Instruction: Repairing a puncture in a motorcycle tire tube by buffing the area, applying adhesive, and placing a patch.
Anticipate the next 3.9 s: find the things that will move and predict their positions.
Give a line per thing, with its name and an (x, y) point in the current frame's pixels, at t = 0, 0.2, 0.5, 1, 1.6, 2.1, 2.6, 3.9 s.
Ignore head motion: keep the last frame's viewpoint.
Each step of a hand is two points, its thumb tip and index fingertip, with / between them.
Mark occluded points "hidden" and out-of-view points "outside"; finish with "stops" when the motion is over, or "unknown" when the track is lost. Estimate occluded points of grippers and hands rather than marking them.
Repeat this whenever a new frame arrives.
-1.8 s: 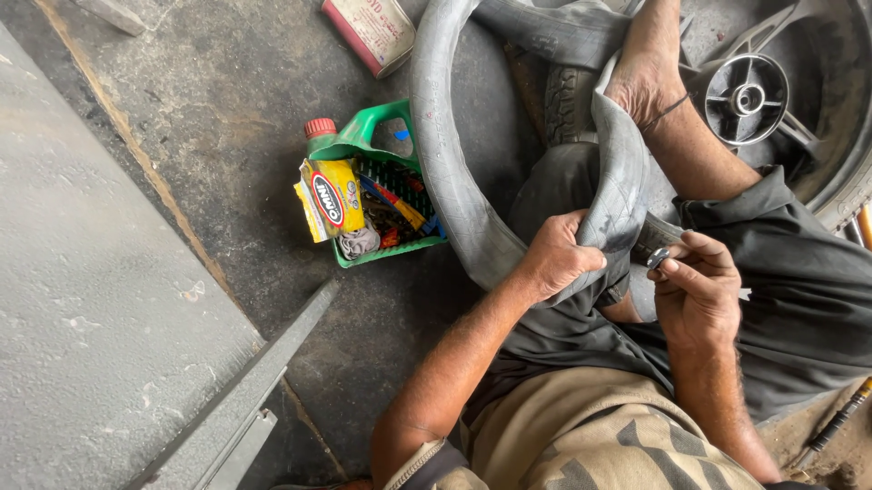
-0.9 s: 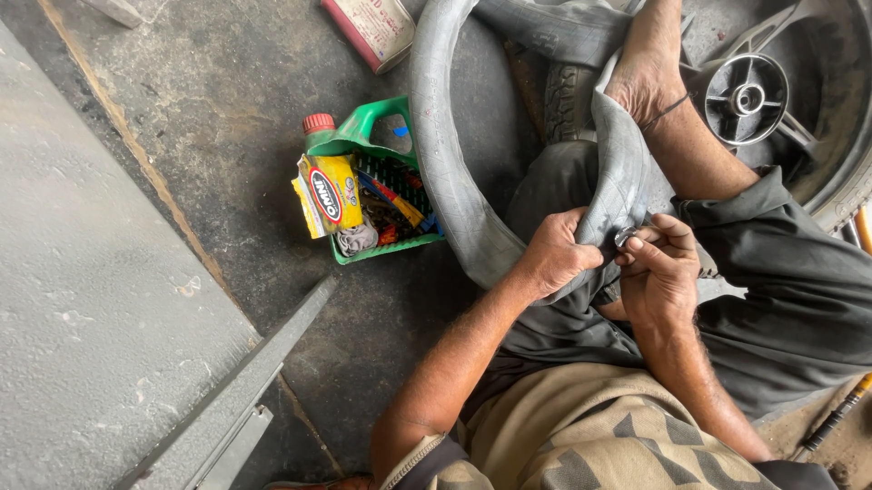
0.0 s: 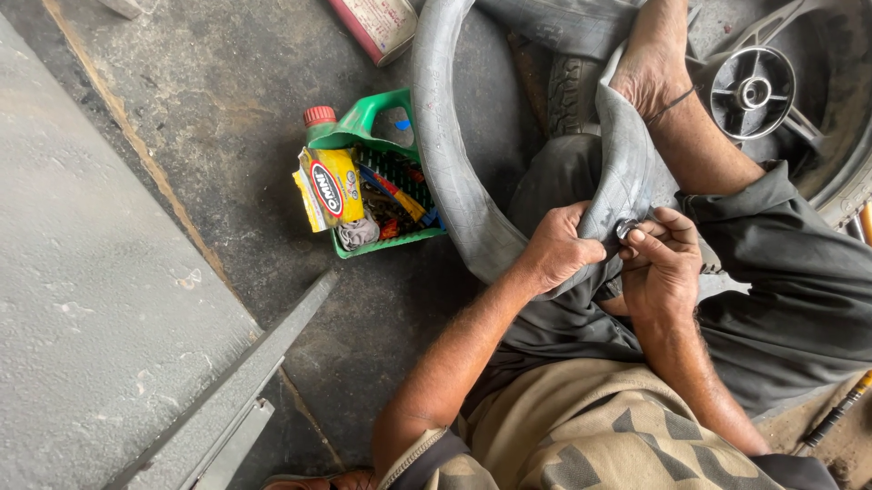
small round tube patch: (625, 229) (626, 227) (626, 227) (623, 229) (615, 224) (606, 222) (596, 221) (587, 215)
left hand: (603, 250)/(621, 221) (604, 249)/(621, 222) (603, 249)/(622, 225) (600, 251)/(618, 221) (592, 250)/(611, 221) (590, 254)/(607, 226) (585, 250)/(592, 234) (586, 213)/(573, 201)
right hand: (639, 231)/(661, 210) (639, 230)/(660, 208) (639, 229)/(660, 207) (637, 227)/(658, 208) (657, 221)/(624, 211) (601, 219)/(647, 177) (587, 221)/(651, 170) (599, 208)/(608, 191)

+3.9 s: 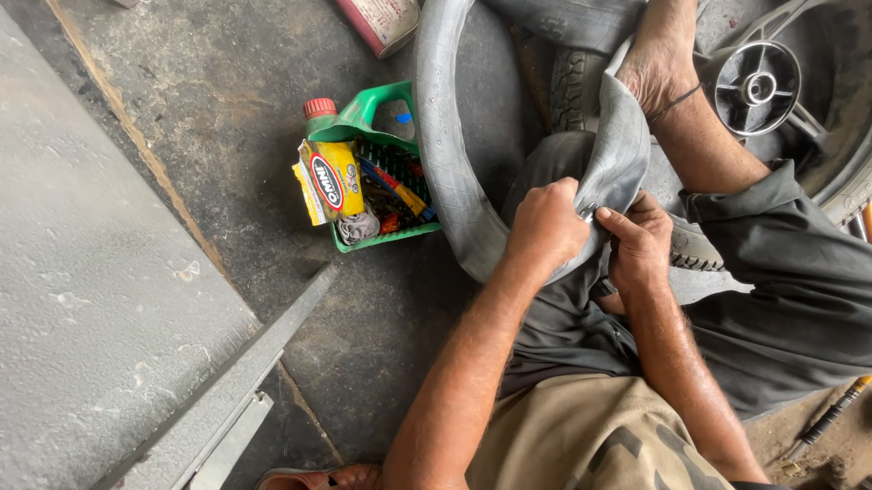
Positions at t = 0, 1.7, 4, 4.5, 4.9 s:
grey rubber inner tube: (612, 177) (586, 160) (577, 162) stops
small round tube patch: (589, 215) hidden (590, 178) stops
flat wooden block: hidden (618, 271) (583, 132) (583, 132) (615, 139)
left hand: (588, 214)/(575, 202) (578, 186)/(560, 159) unknown
right hand: (601, 209)/(610, 192) (658, 313)/(666, 272) unknown

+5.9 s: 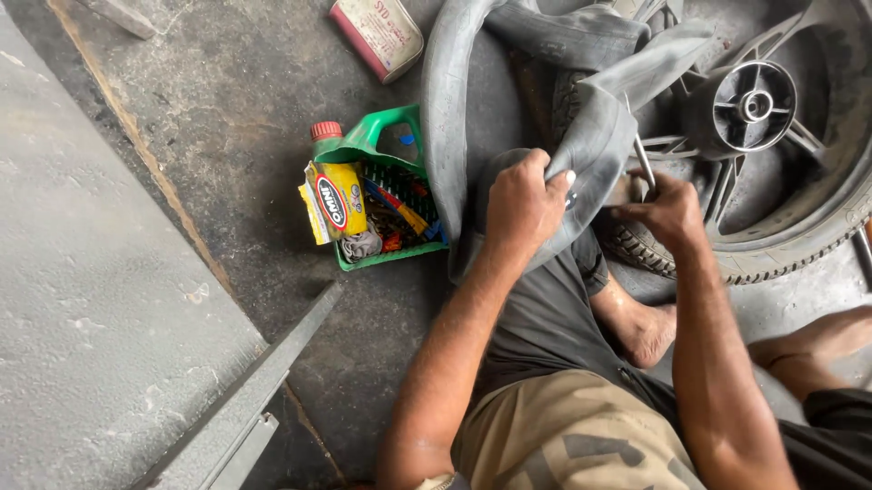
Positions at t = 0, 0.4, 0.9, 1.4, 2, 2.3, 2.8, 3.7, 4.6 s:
grey rubber inner tube: (589, 166) (604, 166) (605, 183) (606, 191) (600, 192) stops
flat wooden block: (621, 191) (619, 238) (612, 250) stops
metal tire lever: (643, 161) (661, 214) (650, 233) (718, 302) (828, 411) (811, 320) (676, 279) (738, 303) (690, 292)
left hand: (573, 174)/(553, 184) (585, 172)/(567, 180) (574, 209)/(557, 202) (583, 237)/(587, 214) (581, 251)/(582, 206) (583, 260)/(585, 209) (582, 257)/(576, 207) stops
right hand: (618, 211)/(634, 174) (614, 259)/(633, 231) (615, 272)/(638, 240) (646, 120)/(719, 41) (642, 126)/(719, 32) (721, 59)/(704, 31) (663, 120)/(711, 32) (731, 47)/(695, 31) (731, 46)/(688, 27)

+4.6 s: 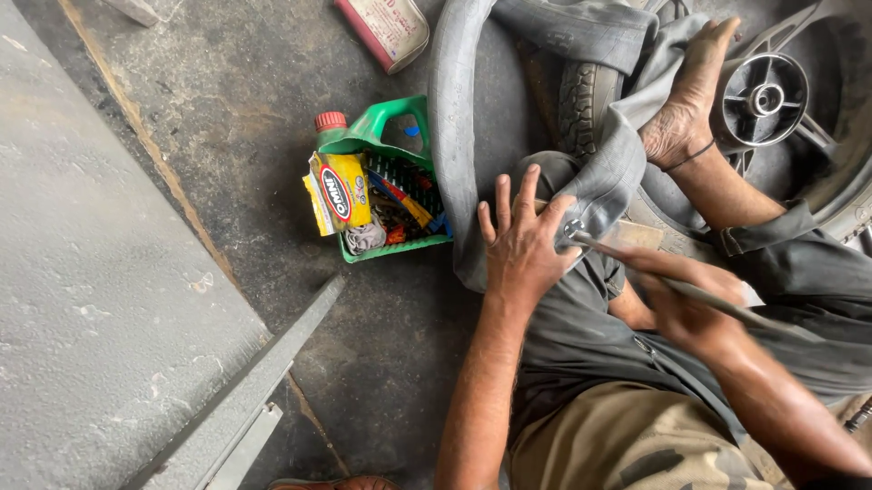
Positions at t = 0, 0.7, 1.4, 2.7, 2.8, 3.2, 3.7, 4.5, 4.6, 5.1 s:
metal tire lever: (695, 290) (684, 284) (721, 291) (684, 260) (756, 271) (688, 278) (711, 290) (745, 261) (717, 271) (691, 270)
right hand: (745, 39)/(701, 19) (741, 35)/(694, 17) (741, 40)/(700, 24) (744, 30)/(683, 12) (744, 33)/(695, 15) (742, 32)/(689, 12) (746, 27)/(679, 12) (733, 264)/(707, 243) (704, 257)/(705, 242) (675, 255)/(673, 247)

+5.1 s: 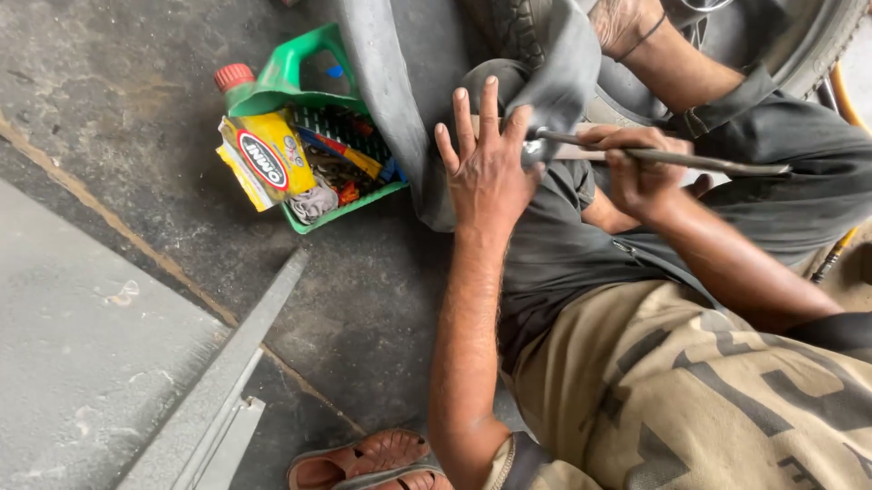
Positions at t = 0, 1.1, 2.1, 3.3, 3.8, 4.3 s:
metal tire lever: (661, 157) (708, 150) (780, 25) hidden hidden hidden
left hand: (539, 168)/(527, 109) (545, 167)/(534, 109) (747, 258)/(652, 197) (565, 155)/(541, 105) (567, 151)/(541, 104) (560, 165)/(542, 101)
right hand: (642, 143)/(638, 136) (643, 139)/(633, 134) (771, 61)/(749, 93) unknown

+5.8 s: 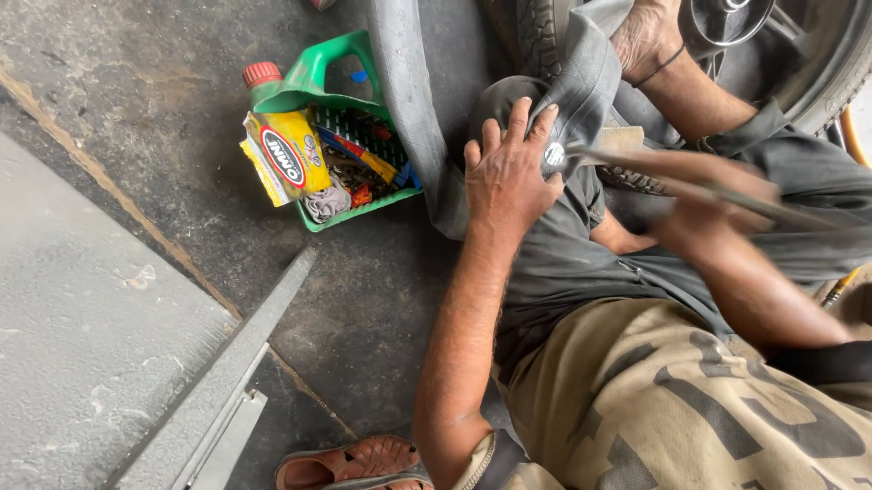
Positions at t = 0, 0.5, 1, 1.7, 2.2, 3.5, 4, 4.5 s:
metal tire lever: (708, 192) (738, 211) (737, 197) (734, 168) (725, 176) (731, 194) (729, 171) (719, 152)
right hand: (637, 172)/(637, 164) (580, 76)/(584, 54) unknown

